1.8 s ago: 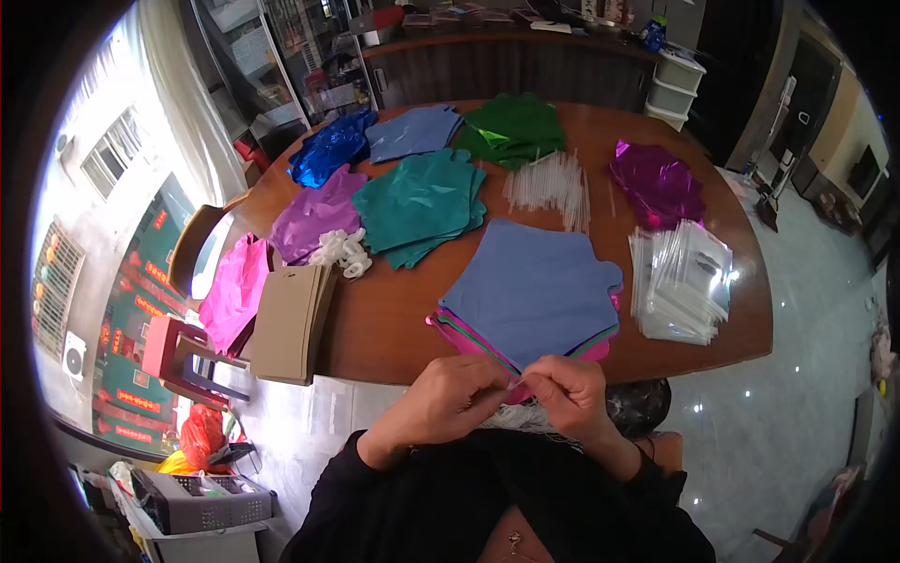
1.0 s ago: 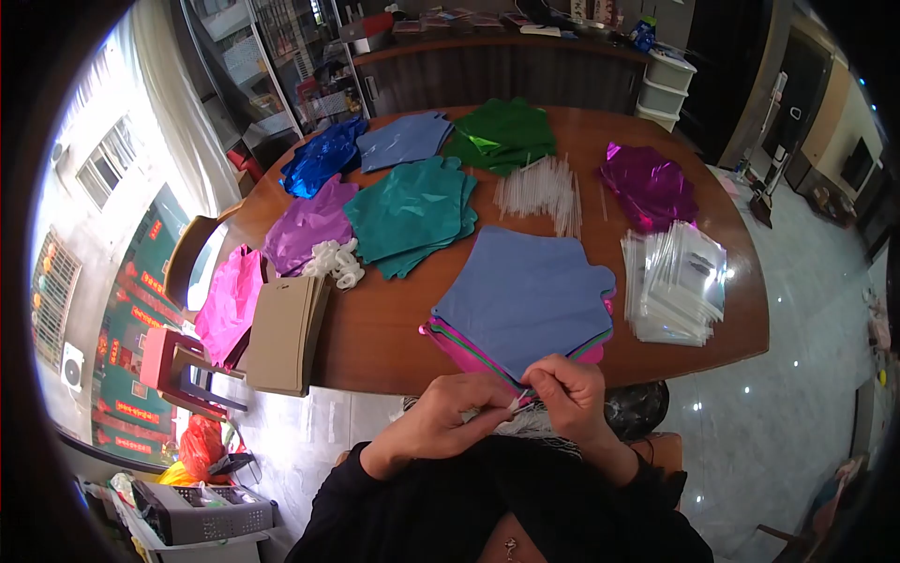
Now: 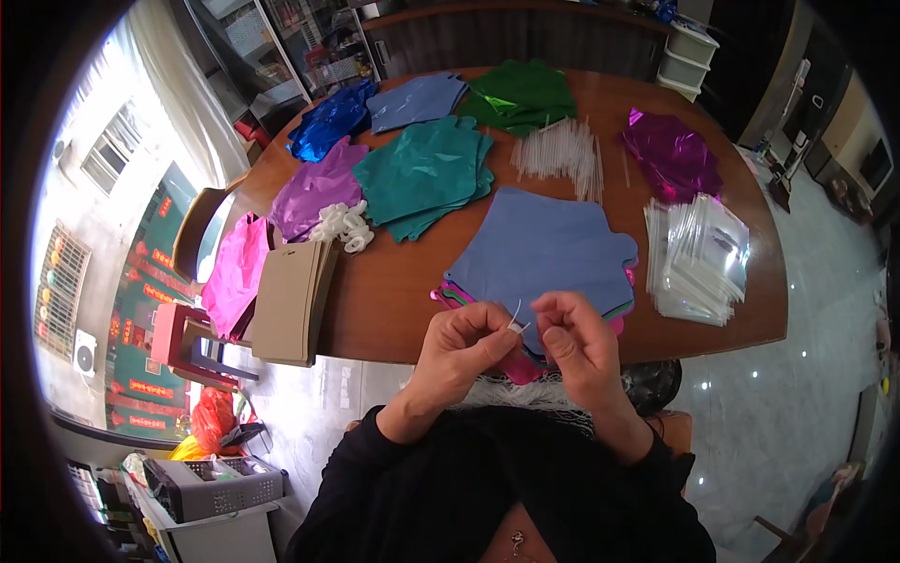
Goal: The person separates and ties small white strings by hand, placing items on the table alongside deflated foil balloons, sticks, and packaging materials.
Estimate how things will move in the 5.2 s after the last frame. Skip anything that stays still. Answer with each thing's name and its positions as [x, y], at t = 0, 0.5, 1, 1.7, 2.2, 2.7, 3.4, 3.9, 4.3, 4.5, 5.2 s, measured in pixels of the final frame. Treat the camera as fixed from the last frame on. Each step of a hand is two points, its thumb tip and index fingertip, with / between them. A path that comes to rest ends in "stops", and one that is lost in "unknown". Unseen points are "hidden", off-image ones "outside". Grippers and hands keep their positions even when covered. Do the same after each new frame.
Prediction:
white string (wound into a small coil): [516, 325] [524, 344] [523, 348] [525, 354] [521, 358] [523, 350] [519, 345] [524, 354] [533, 359] [529, 364] hidden
left hand: [510, 336]/[513, 345] [518, 351]/[523, 357] [513, 354]/[527, 356] [510, 354]/[532, 354] [501, 357]/[525, 359] [511, 347]/[527, 347] [504, 319]/[523, 333] [512, 351]/[505, 353] [518, 381]/[515, 376] [511, 383]/[516, 383] [346, 233]/[343, 227]
right hand: [540, 329]/[534, 317] [527, 346]/[532, 345] [522, 343]/[533, 351] [525, 344]/[536, 354] [522, 358]/[534, 360] [516, 354]/[530, 355] [523, 350]/[536, 353] [534, 356]/[540, 353] [537, 345]/[539, 351] [533, 342]/[535, 354] [559, 370]/[545, 373]

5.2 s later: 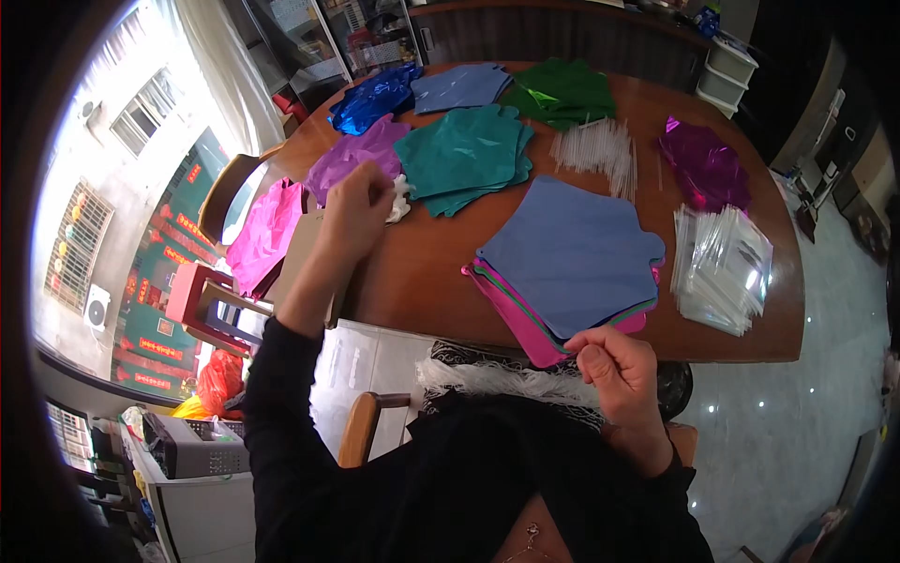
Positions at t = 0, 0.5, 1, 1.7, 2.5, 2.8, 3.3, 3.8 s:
bundle of white strings: [509, 381] [509, 381] [522, 387] [524, 383] [513, 377] [507, 376] [512, 380] [543, 379]
white string (wound into a small coil): hidden hidden hidden hidden hidden hidden [546, 372] [551, 407]
left hand: [387, 199]/[384, 193] [375, 171]/[377, 170] [468, 370]/[474, 361] [457, 377]/[460, 371] [448, 377]/[450, 371] [451, 385]/[452, 379] [466, 393]/[468, 386] [487, 411]/[501, 402]
right hand: [584, 349]/[568, 351] [590, 386]/[590, 386] [576, 408]/[575, 400] [591, 391]/[590, 398] [574, 382]/[572, 381] [549, 361]/[553, 364] [563, 372]/[562, 376] [590, 414]/[588, 416]

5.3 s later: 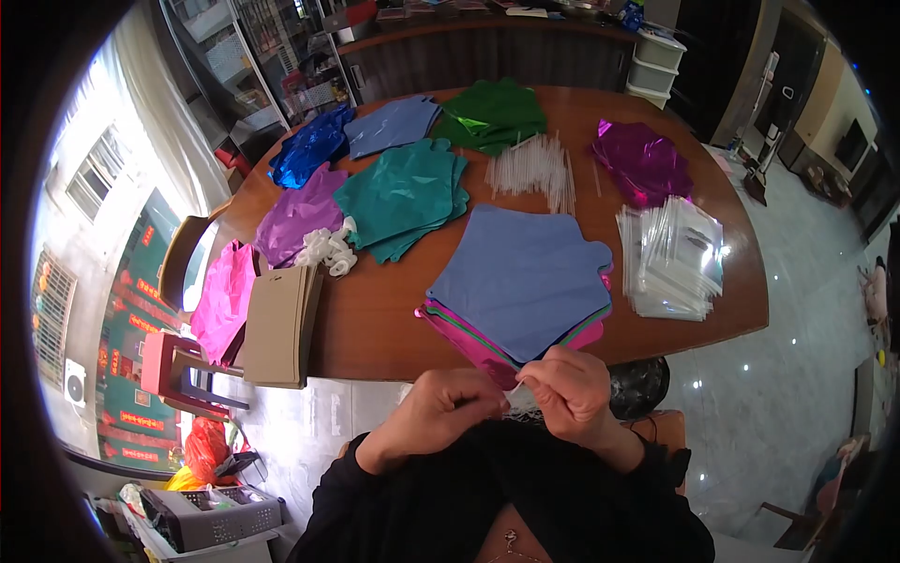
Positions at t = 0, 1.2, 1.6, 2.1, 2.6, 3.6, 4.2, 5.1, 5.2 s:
white string (wound into a small coil): [515, 388] [464, 359] [496, 414] [481, 372] [451, 398] [503, 397] [481, 363] [496, 412] [486, 427]
left hand: [485, 408]/[503, 406] [457, 379]/[472, 370] [483, 426]/[503, 419] [462, 386]/[484, 375] [460, 423]/[470, 420] [473, 409]/[501, 399] [470, 384]/[488, 367] [474, 419]/[493, 406] [471, 441]/[494, 430]
right hand: [525, 381]/[521, 380] [489, 416]/[488, 420] [503, 403]/[502, 405] [501, 421]/[500, 424] [492, 420]/[489, 425] [508, 409]/[507, 411] [495, 421]/[493, 424] [514, 398]/[515, 400] [514, 395]/[513, 397]

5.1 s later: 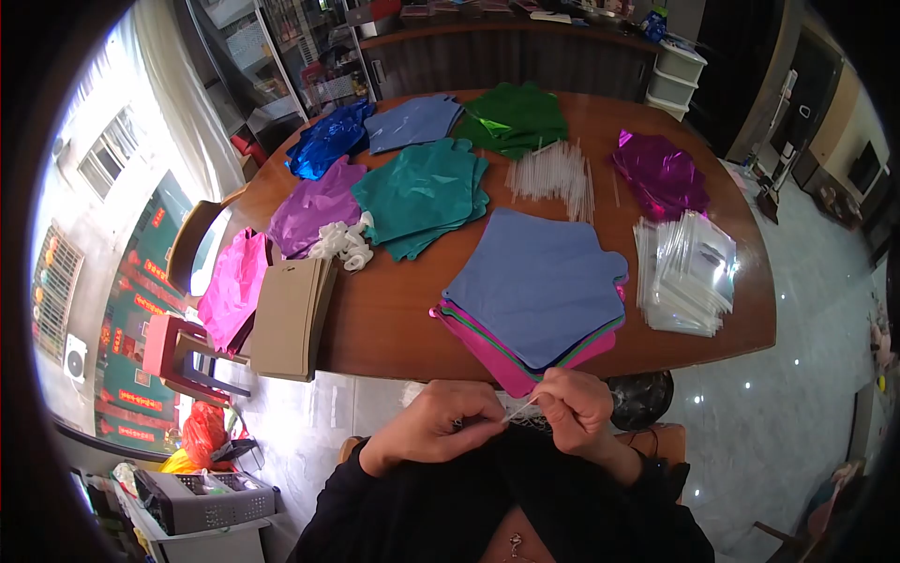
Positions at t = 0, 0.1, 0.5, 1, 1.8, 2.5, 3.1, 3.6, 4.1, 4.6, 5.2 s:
white string (wound into a small coil): [509, 417] [498, 432] [511, 392] [499, 353] [512, 415] [503, 371] [500, 372] [506, 404] [513, 414] [505, 386] [505, 362]
left hand: [486, 423]/[506, 411] [482, 445]/[506, 435] [487, 401]/[510, 385] [484, 393]/[506, 382] [494, 430]/[510, 426] [493, 411]/[515, 391] [487, 411]/[504, 397] [494, 433]/[506, 424] [490, 421]/[512, 415] [489, 391]/[507, 381] [495, 386]/[508, 372]
right hand: [527, 404]/[528, 405] [527, 401]/[526, 403] [517, 415]/[518, 419] [511, 414]/[513, 415] [517, 404]/[520, 405] [512, 412]/[513, 416] [508, 414]/[509, 416] [511, 410]/[512, 411] [528, 396]/[526, 401] [525, 396]/[524, 405] [514, 404]/[512, 410]

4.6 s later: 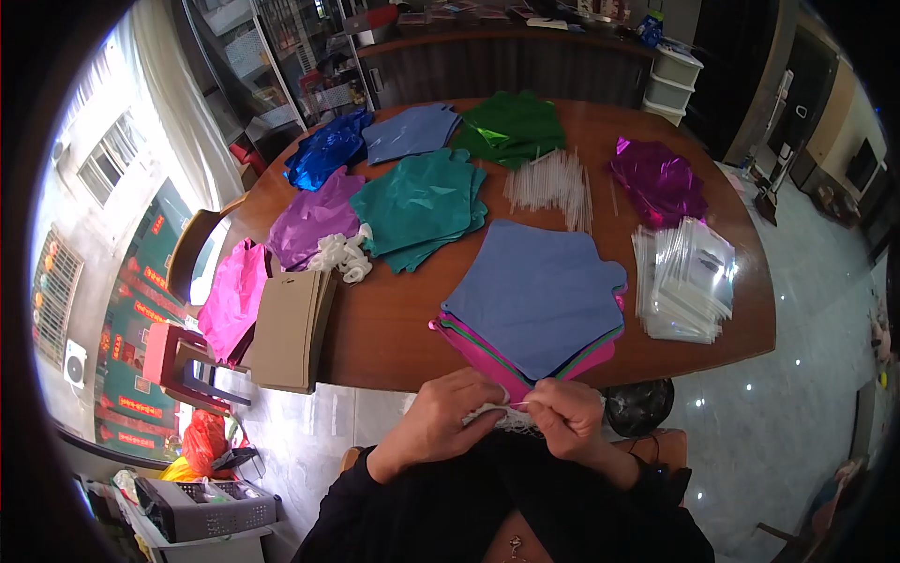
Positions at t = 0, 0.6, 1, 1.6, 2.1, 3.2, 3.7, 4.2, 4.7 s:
white string (wound into a small coil): [505, 398] [504, 375] [498, 402] [502, 383] [510, 392] [507, 382] [513, 398] [516, 380] [513, 394]
left hand: [489, 404]/[507, 394] [495, 398]/[508, 385] [493, 430]/[500, 424] [492, 404]/[505, 393] [496, 405]/[516, 394] [498, 390]/[510, 389] [509, 397]/[509, 398] [502, 385]/[503, 380] [501, 394]/[496, 393]
right hand: [525, 408]/[524, 417] [514, 416]/[512, 422] [511, 413]/[508, 416] [513, 401]/[510, 403] [520, 389]/[518, 395] [518, 386]/[508, 380] [517, 393]/[523, 397] [526, 392]/[533, 393] [525, 399]/[521, 394]

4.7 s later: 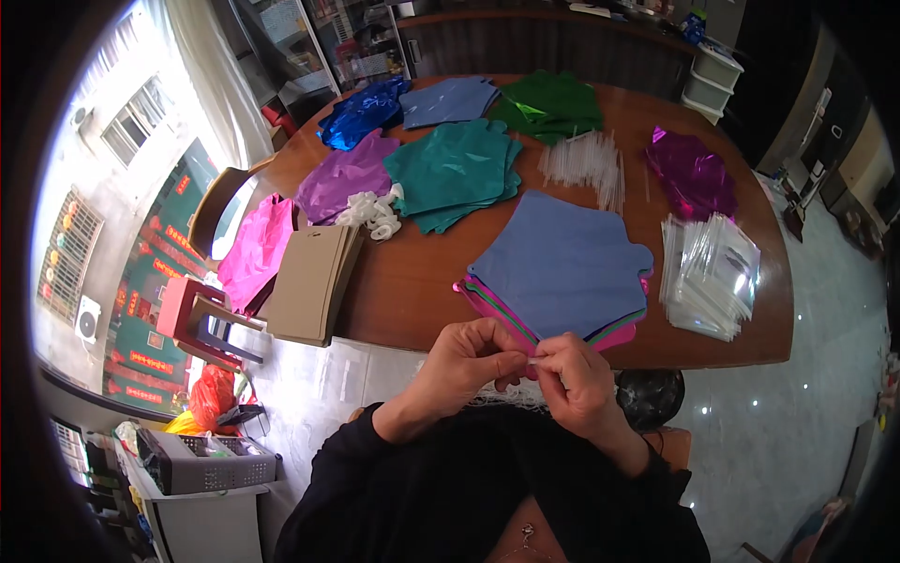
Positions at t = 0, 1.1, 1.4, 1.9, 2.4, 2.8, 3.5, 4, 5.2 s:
white string (wound into a small coil): hidden hidden hidden hidden [503, 369] [531, 382] [562, 416] [515, 368] [527, 396]
left hand: [521, 358]/[517, 357] [370, 185]/[372, 174] [426, 310]/[429, 304] [460, 437]/[462, 424] [457, 446]/[455, 430] [462, 448]/[460, 432] [538, 426]/[549, 422] [517, 384]/[528, 377] [511, 411]/[529, 408]
right hand: [544, 367]/[542, 361] [601, 392]/[596, 388] [586, 409]/[584, 408] [557, 390]/[557, 389] [512, 373]/[513, 374] [536, 396]/[538, 396] [570, 415]/[571, 416] [518, 414]/[512, 410] [533, 391]/[531, 389]

